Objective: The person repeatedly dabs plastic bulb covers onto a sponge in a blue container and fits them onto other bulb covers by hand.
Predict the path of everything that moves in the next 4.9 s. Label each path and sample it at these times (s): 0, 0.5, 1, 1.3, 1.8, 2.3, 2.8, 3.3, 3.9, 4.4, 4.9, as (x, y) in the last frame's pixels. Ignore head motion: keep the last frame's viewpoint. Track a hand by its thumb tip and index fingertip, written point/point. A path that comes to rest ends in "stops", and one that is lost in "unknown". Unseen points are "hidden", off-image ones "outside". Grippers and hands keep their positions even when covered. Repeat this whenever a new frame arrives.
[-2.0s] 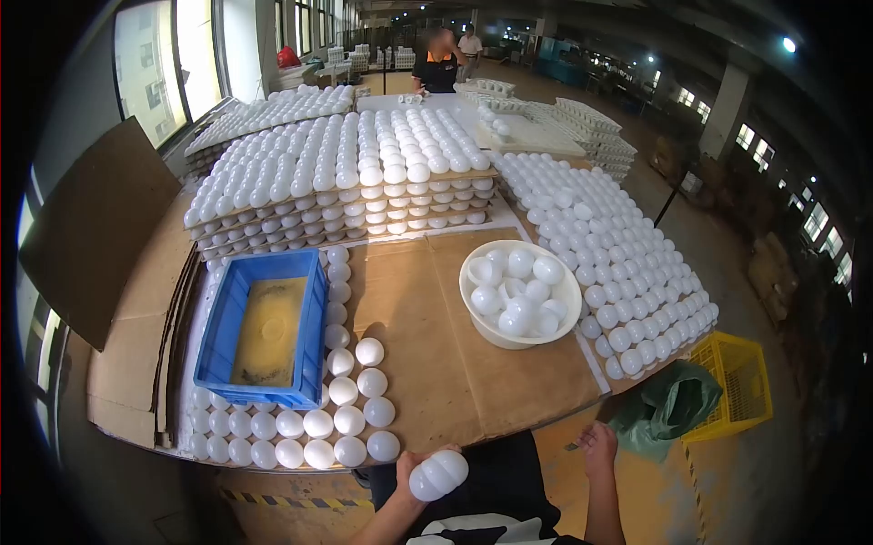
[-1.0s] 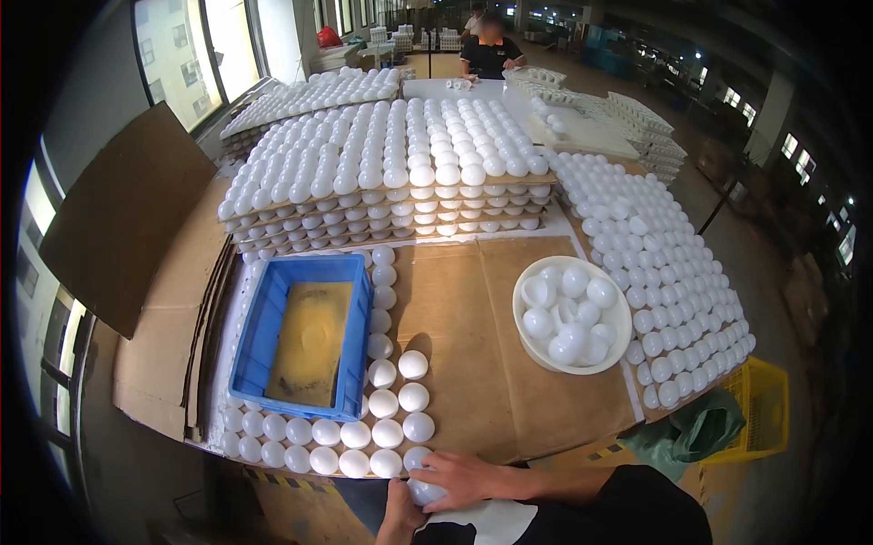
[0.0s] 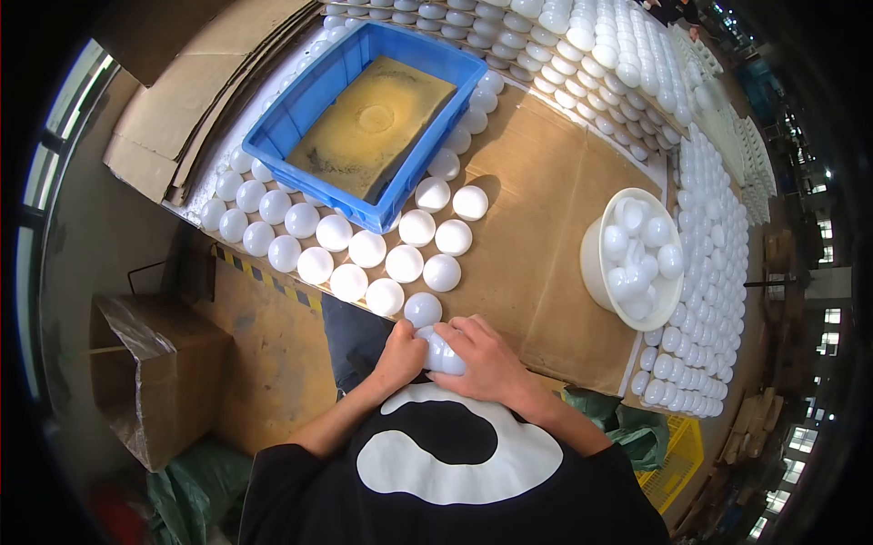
white plastic bulb cover: (450, 353) (436, 333) (371, 94) (367, 114) (365, 120) (496, 105) (482, 173) stops
white plastic bulb cover: (436, 350) (410, 334) (365, 327) (357, 316) (382, 322) (412, 323) (432, 339) (423, 338) (407, 340) (401, 328) (414, 264)
white plastic bulb cover: (426, 346) (408, 335) (383, 332) (379, 325) (391, 330) (402, 326) (409, 335) (404, 335) (391, 336) (388, 323) (390, 301)
left hand: (417, 337)/(418, 333) (407, 328)/(421, 316) (384, 324)/(401, 301) (381, 318)/(395, 294) (395, 322)/(411, 315) (399, 318)/(426, 330) (427, 333)/(433, 337) (415, 324)/(429, 334) (389, 339)/(411, 329) (386, 315)/(403, 304) (378, 292)/(397, 293)
right hand: (438, 374)/(440, 325) (415, 362)/(409, 298) (366, 112)/(356, 81) (369, 124)/(356, 100) (369, 125)/(361, 112) (491, 107)/(496, 87) (488, 170)/(496, 157) (490, 194)/(497, 182) (461, 282)/(478, 249) (473, 234)/(487, 209) (432, 285)/(416, 241)

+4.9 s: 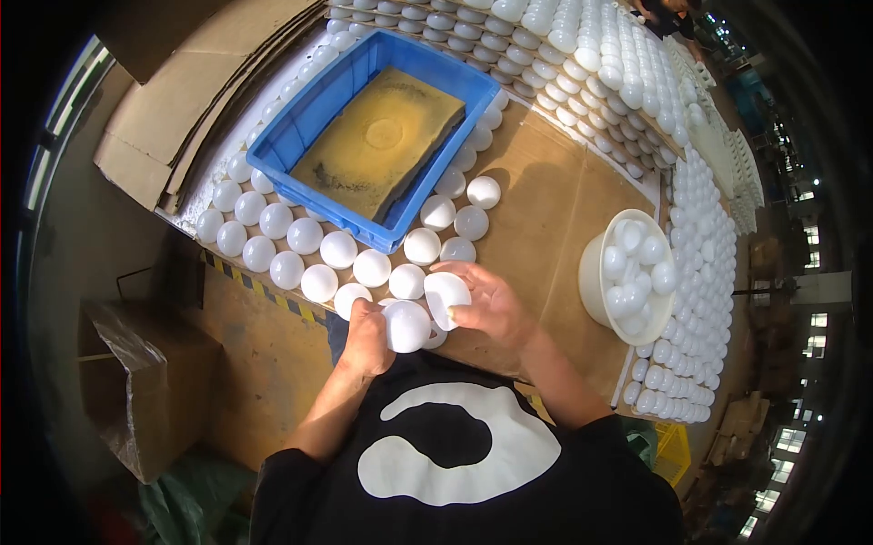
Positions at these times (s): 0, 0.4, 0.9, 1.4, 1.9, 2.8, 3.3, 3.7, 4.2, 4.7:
white plastic bulb cover: (446, 300) (397, 110) (379, 134) (421, 83) (501, 165) stops
white plastic bulb cover: (405, 326) (399, 351) (382, 349) (395, 354) (414, 342) (453, 273) (380, 123) (375, 132) (426, 77) (516, 146)
left hand: (392, 317)/(412, 317) (388, 348)/(410, 336) (368, 344)/(392, 343) (385, 348)/(411, 348) (403, 332)/(432, 328) (378, 305)/(412, 301) (389, 349)/(407, 337) (380, 346)/(388, 348) (397, 360)/(419, 359) (416, 356)/(441, 355)
right hand: (454, 314)/(434, 268) (385, 126)/(393, 87) (381, 146)/(371, 118) (418, 88)/(423, 66) (495, 169)/(510, 155) (478, 284)/(443, 250) (378, 133)/(376, 105) (380, 143)/(374, 120) (425, 81)/(433, 70) (512, 149)/(525, 136)

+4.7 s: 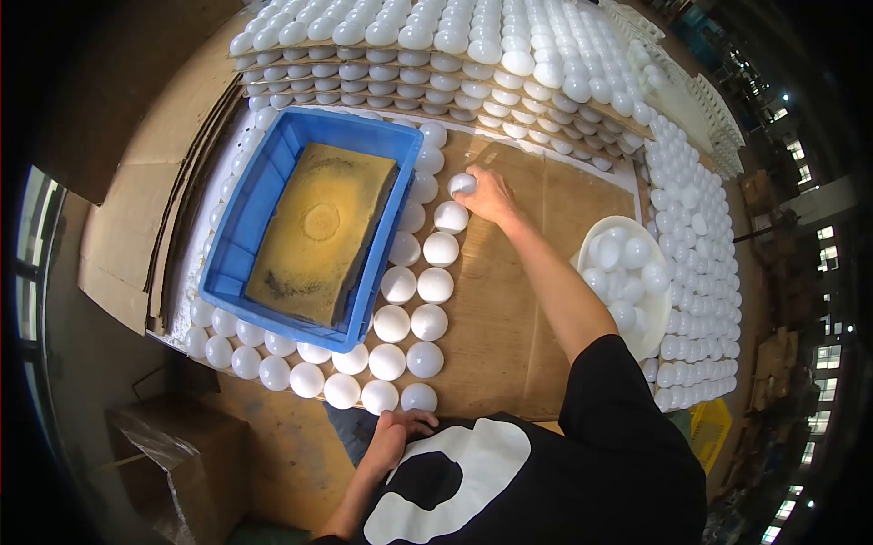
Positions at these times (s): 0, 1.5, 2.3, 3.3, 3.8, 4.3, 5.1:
white plastic bulb cover: hidden (635, 258) (436, 419) (311, 226) (309, 197) (466, 161) (460, 167)
white plastic bulb cover: hidden hidden (417, 432) (379, 440) (397, 438) (407, 426) (385, 410)
white plastic bulb cover: hidden hidden (406, 433) (368, 439) (384, 436) (394, 420) (384, 421)
left hand: (406, 436)/(431, 429) (418, 448)/(437, 440) (399, 423)/(412, 417) (360, 442)/(382, 428) (375, 441)/(398, 421) (386, 427)/(407, 412) (360, 413)/(370, 406)
right hand: (458, 194)/(469, 172) (644, 260)/(645, 240) (431, 455)/(412, 418) (315, 239)/(300, 214) (309, 209)/(308, 183) (457, 160)/(474, 142) (393, 442)/(360, 398)

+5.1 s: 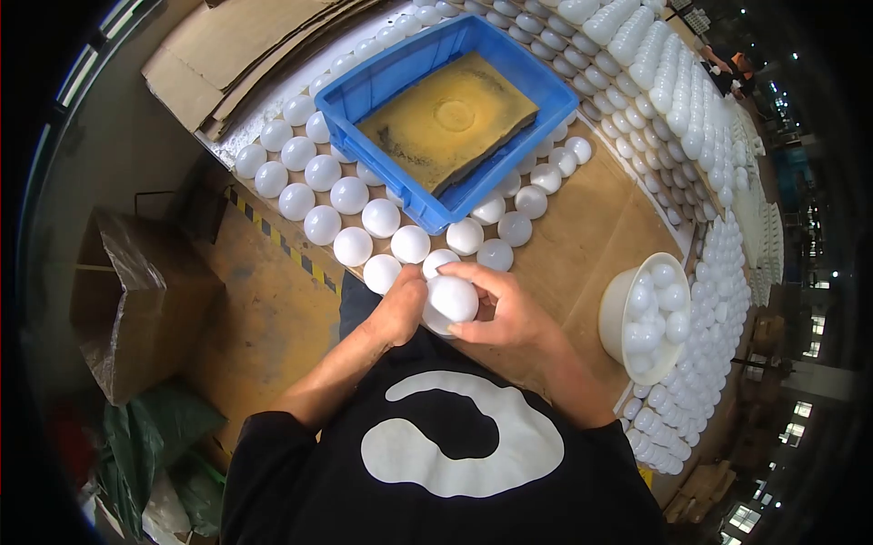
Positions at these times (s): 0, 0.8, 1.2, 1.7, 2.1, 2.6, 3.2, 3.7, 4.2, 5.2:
white plastic bulb cover: (453, 298) (462, 154) (456, 114) (454, 106) (604, 116) (583, 134) stops
white plastic bulb cover: (435, 313) (390, 294) (398, 319) (409, 317) (425, 336) (435, 327) (428, 330) (415, 330) (408, 302) (531, 155)
left hand: (417, 294)/(426, 294) (353, 307)/(359, 300) (363, 330)/(370, 327) (377, 325)/(386, 322) (407, 333)/(411, 336) (425, 319)/(425, 326) (421, 324)/(425, 330) (399, 320)/(398, 303) (390, 296)/(393, 289) (349, 290)/(367, 284)
right hand: (453, 332)/(444, 271) (436, 176)/(448, 124) (447, 124)/(454, 87) (459, 113)/(470, 101) (602, 110)/(617, 109) (598, 124)/(603, 129) (599, 128)/(605, 132) (595, 131)/(605, 136) (602, 182)/(613, 167) (516, 171)/(547, 127)

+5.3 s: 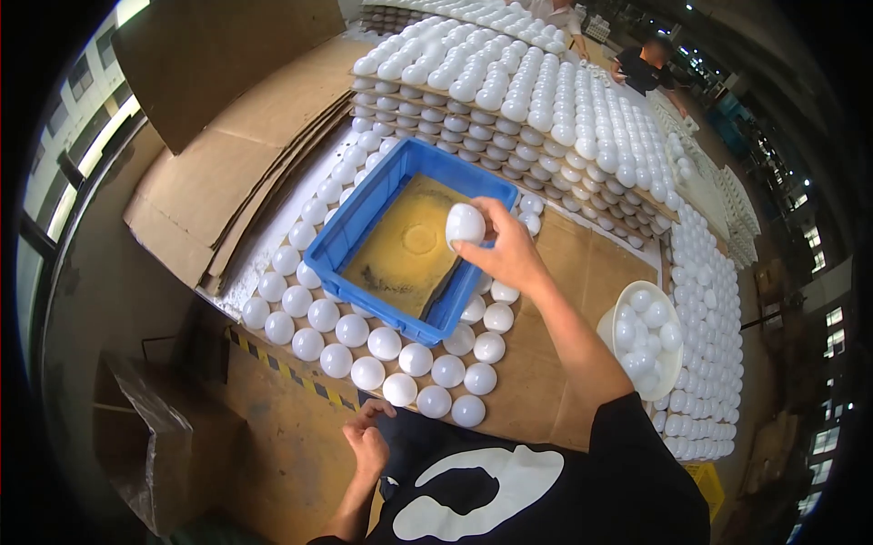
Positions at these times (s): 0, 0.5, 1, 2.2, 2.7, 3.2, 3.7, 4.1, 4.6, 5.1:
white plastic bulb cover: (465, 228) (414, 241) (511, 290) (498, 416) stops
white plastic bulb cover: hidden hidden hidden hidden hidden (645, 387) (512, 464) (504, 473) stops
white plastic bulb cover: hidden hidden hidden hidden hidden (633, 386) (498, 470) (490, 478) stops
white plastic bulb cover: hidden hidden hidden hidden (633, 367) (622, 386) (488, 475) (476, 481) (475, 485) (478, 490)
left hand: (376, 422)/(388, 416) (399, 443)/(412, 432) (443, 455)/(458, 446) (467, 466)/(477, 455) (476, 465)/(486, 454) (508, 442)/(523, 430) (479, 464)/(486, 462) (462, 477)/(477, 468) (468, 487)/(484, 460) (474, 489)/(478, 481)
right hand: (459, 245)/(472, 205) (418, 253)/(412, 232) (512, 316)/(518, 276) (626, 391)/(642, 365) (640, 382)/(634, 355) (624, 409)/(625, 371) (509, 486)/(494, 455) (501, 493)/(488, 463) (509, 483)/(487, 460) (510, 482)/(485, 466)

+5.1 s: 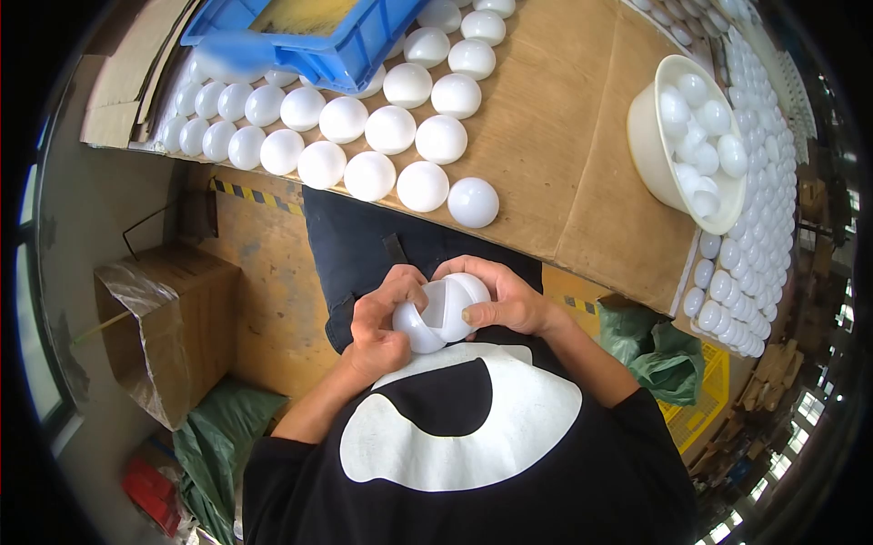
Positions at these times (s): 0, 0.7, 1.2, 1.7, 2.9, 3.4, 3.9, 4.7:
white plastic bulb cover: (468, 297) (464, 290) (462, 297) (540, 74) outside (508, 134) (485, 150) (485, 150)
white plastic bulb cover: (445, 311) (431, 323) (433, 322) (416, 301) (397, 281) (446, 290) (435, 293) outside
white plastic bulb cover: (415, 324) (400, 326) (403, 330) (384, 319) (368, 302) (410, 305) (398, 308) (382, 313)
left hand: (406, 322)/(417, 306) (387, 304)/(407, 302) (387, 289)/(416, 320) (358, 295)/(394, 310) (348, 293)/(370, 293) (397, 294)/(421, 296) (386, 298)/(408, 300) (367, 300)/(405, 303)
right hand: (465, 315)/(436, 280) (440, 323)/(449, 260) (440, 340)/(443, 269) (557, 100)/(526, 20) outside (505, 144)/(511, 103) (448, 271)/(438, 218) outside

